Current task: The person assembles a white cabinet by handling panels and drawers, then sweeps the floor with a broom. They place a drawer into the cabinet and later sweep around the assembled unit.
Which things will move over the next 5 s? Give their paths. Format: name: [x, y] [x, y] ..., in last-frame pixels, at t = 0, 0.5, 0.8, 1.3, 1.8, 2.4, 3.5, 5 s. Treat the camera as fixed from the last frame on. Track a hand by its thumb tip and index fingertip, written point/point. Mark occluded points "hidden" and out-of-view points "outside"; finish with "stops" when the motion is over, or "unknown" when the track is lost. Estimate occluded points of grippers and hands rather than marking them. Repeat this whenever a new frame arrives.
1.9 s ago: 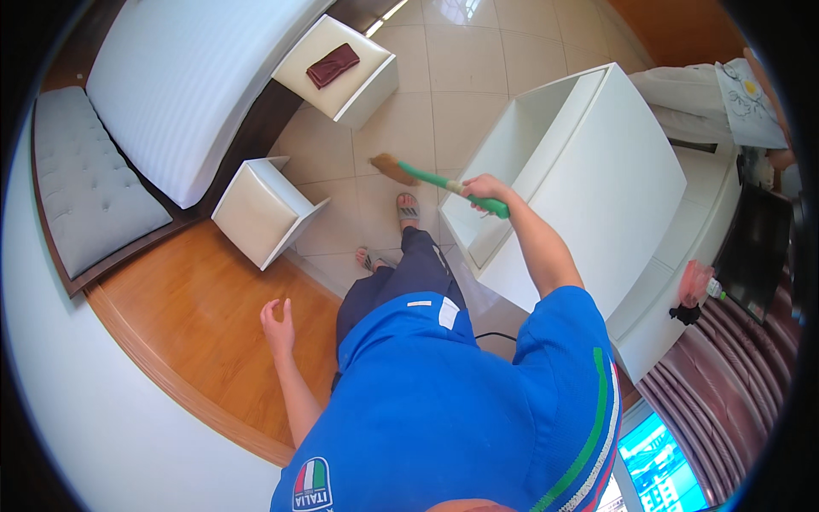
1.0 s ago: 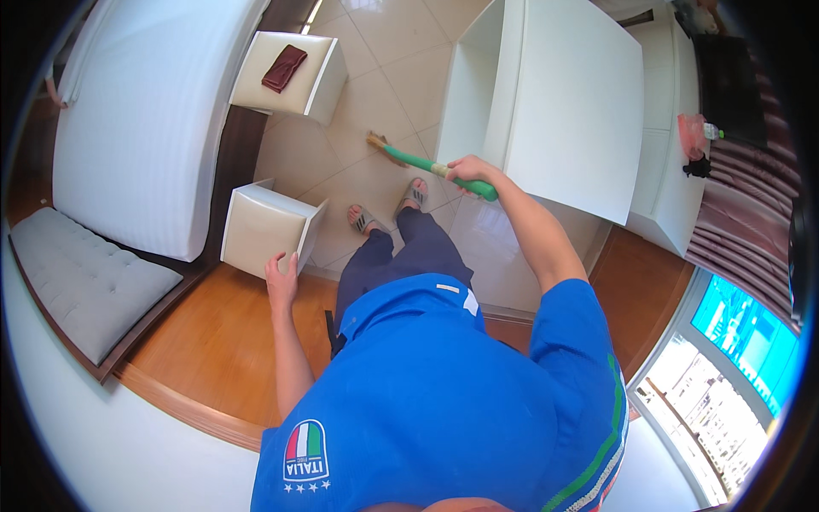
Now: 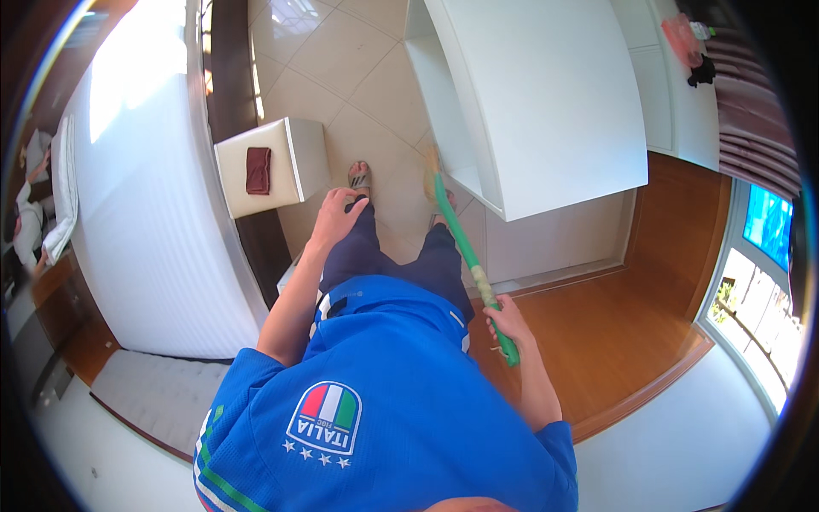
green-handled straw broom: [467, 251] [412, 202] [372, 130] [378, 158] [347, 132] [370, 160] [391, 302] [377, 303]
left hand: [364, 203]/[353, 195] [304, 184]/[297, 175] [263, 199]/[256, 190] [291, 175]/[286, 164] [293, 188]/[288, 176] [361, 193]/[362, 202] [405, 348]/[397, 344] [456, 152]/[434, 157]
right hand: [484, 310]/[491, 301] [408, 196]/[405, 202] [342, 126]/[341, 131] [364, 201]/[368, 195] [334, 160]/[337, 159] [349, 206]/[363, 203] [527, 290]/[524, 290] [612, 196]/[597, 193]

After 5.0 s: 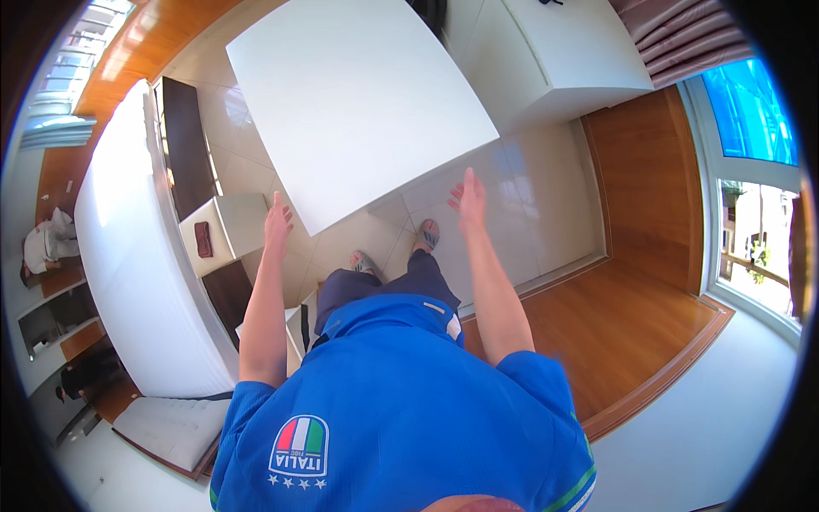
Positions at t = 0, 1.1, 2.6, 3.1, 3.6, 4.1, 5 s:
large white open-front cabinet: [358, 109] [351, 103] [384, 159] [394, 168] [396, 174] [405, 184] [408, 158]
left hand: [276, 194]/[284, 203] [283, 182]/[291, 196] [313, 257]/[311, 271] [328, 277]/[327, 292] [327, 265]/[331, 277] [341, 263]/[335, 282] [264, 143]/[266, 142]
right hand: [467, 172]/[468, 179] [460, 103]/[476, 116] [501, 190]/[508, 193] [513, 219]/[518, 217] [506, 205]/[516, 199] [510, 232]/[546, 229] [424, 304]/[424, 306]

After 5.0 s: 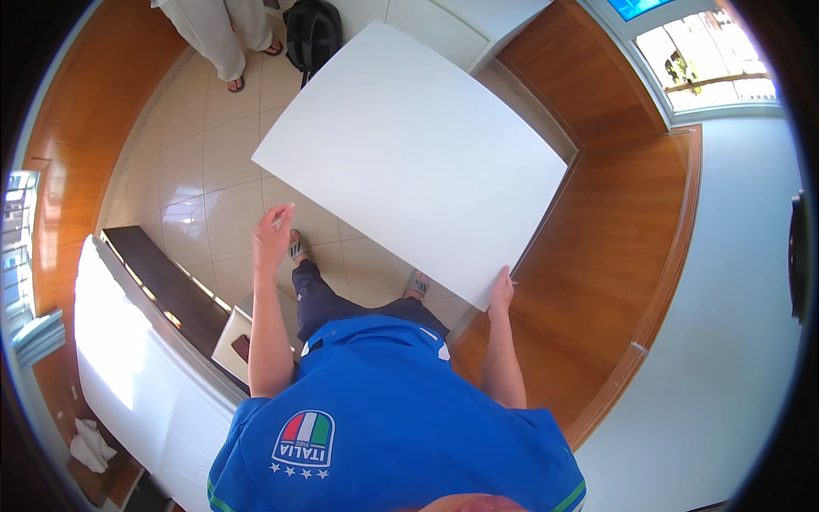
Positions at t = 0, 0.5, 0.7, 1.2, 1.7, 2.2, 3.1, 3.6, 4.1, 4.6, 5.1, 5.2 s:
large white open-front cabinet: [412, 160] [418, 146] [416, 157] [410, 146] [401, 125] [407, 117] [445, 146] [472, 158] [496, 168] [503, 173] [507, 186] [505, 196]
left hand: [291, 208]/[287, 209] [288, 133]/[281, 121] [286, 120]/[284, 105] [358, 48]/[354, 39] [374, 40]/[381, 36] [373, 59]/[382, 53] [409, 78]/[412, 72] [454, 94]/[451, 83] [487, 100]/[483, 90] [487, 100]/[481, 89] [485, 83]/[473, 71] [488, 84]/[469, 78]
right hand: [505, 266]/[500, 271] [424, 274]/[412, 282] [392, 245]/[378, 243] [343, 227]/[340, 227] [279, 193]/[285, 195] [277, 168]/[298, 184] [314, 198]/[324, 209] [357, 219]/[357, 222] [385, 230]/[384, 222] [385, 211]/[377, 210] [387, 196]/[373, 210] [394, 207]/[383, 219]

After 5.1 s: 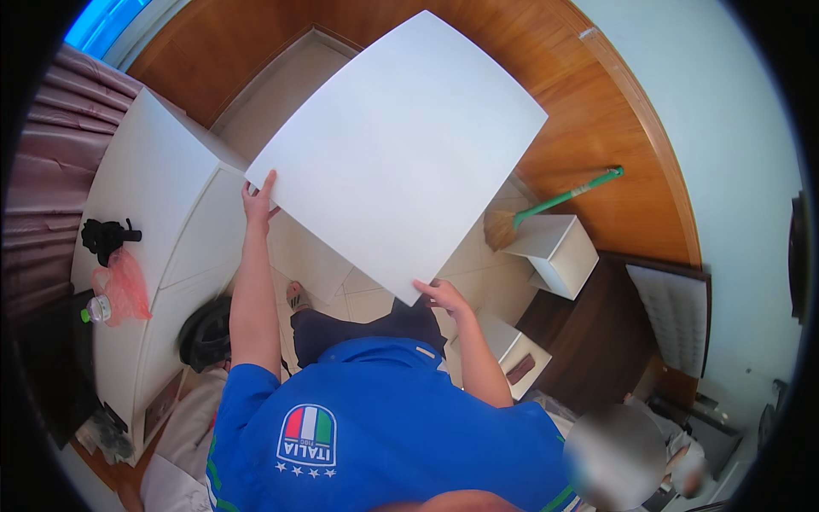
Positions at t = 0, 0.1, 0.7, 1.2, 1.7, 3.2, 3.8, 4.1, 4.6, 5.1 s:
large white open-front cabinet: [399, 151] [408, 153] [405, 146] [395, 162] [391, 159] [365, 129] [366, 114] [371, 115] [371, 119] [362, 118]
left hand: [275, 176]/[252, 183] [274, 171]/[261, 187] [380, 281]/[384, 276] [391, 305]/[392, 284] [398, 294]/[396, 275] [353, 255]/[357, 233] [350, 267]/[352, 245] [351, 267]/[353, 246] [341, 255]/[348, 246] [336, 245]/[344, 248]
right hand: [416, 280]/[420, 284] [428, 275]/[429, 276] [539, 176]/[533, 182] [541, 109]/[517, 117] [538, 102]/[514, 108] [520, 80]/[501, 86] [510, 84]/[513, 99] [513, 86]/[526, 88] [507, 74]/[512, 84] [499, 49]/[497, 67]

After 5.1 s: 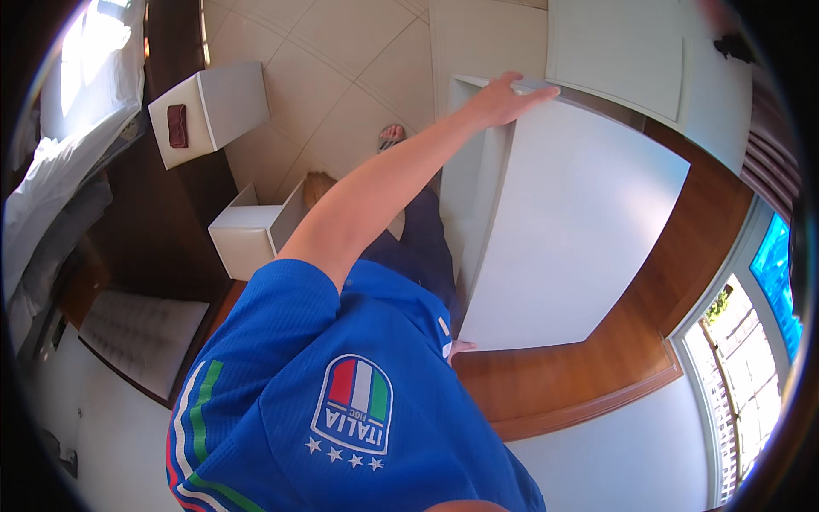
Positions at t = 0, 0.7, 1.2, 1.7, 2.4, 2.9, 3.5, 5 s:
large white open-front cabinet: [569, 224] [583, 224] [595, 227] [591, 216] [599, 221] [623, 227] [642, 227] [653, 218]
left hand: [553, 97]/[513, 83] [574, 114]/[535, 103] [584, 120]/[546, 107] [571, 106]/[531, 101] [600, 120]/[547, 105] [638, 142]/[581, 114] [650, 151]/[622, 130] [667, 154]/[646, 133]
right hand: [484, 350]/[469, 332] [502, 344]/[494, 323] [518, 346]/[514, 320] [506, 342]/[506, 320] [518, 348]/[516, 326] [545, 342]/[542, 321] [563, 341]/[560, 322] [568, 330]/[560, 306]

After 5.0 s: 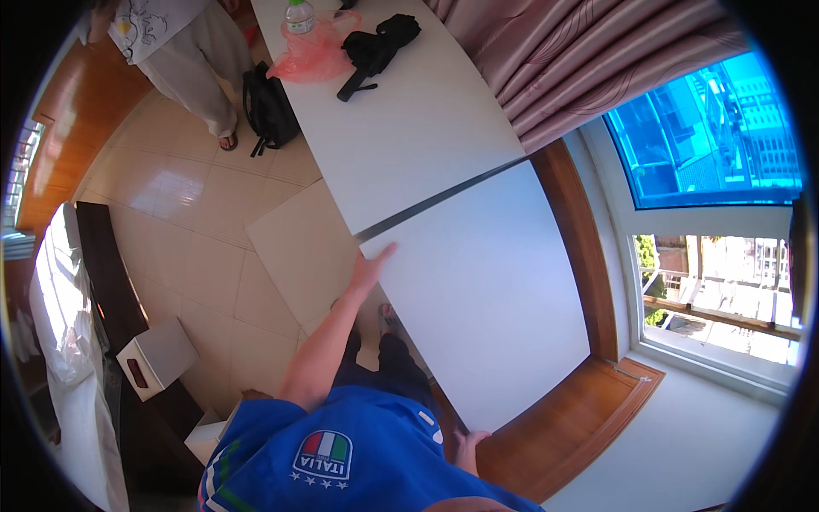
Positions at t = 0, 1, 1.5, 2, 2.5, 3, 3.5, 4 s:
large white open-front cabinet: [480, 288] [479, 296] [475, 296] [476, 298] [474, 290] [473, 290] [472, 288] [463, 281]
left hand: [395, 245]/[381, 240] [394, 243]/[375, 245] [393, 238]/[372, 238] [395, 237]/[373, 232] [395, 238]/[371, 233] [383, 238]/[363, 232] [384, 245]/[365, 247] [383, 247]/[369, 243]
right hand: [491, 431]/[472, 415] [564, 369]/[550, 379] [563, 370]/[549, 375] [564, 368]/[550, 372] [564, 372]/[552, 381] [559, 369]/[550, 378] [530, 197]/[549, 208] [533, 198]/[552, 207]

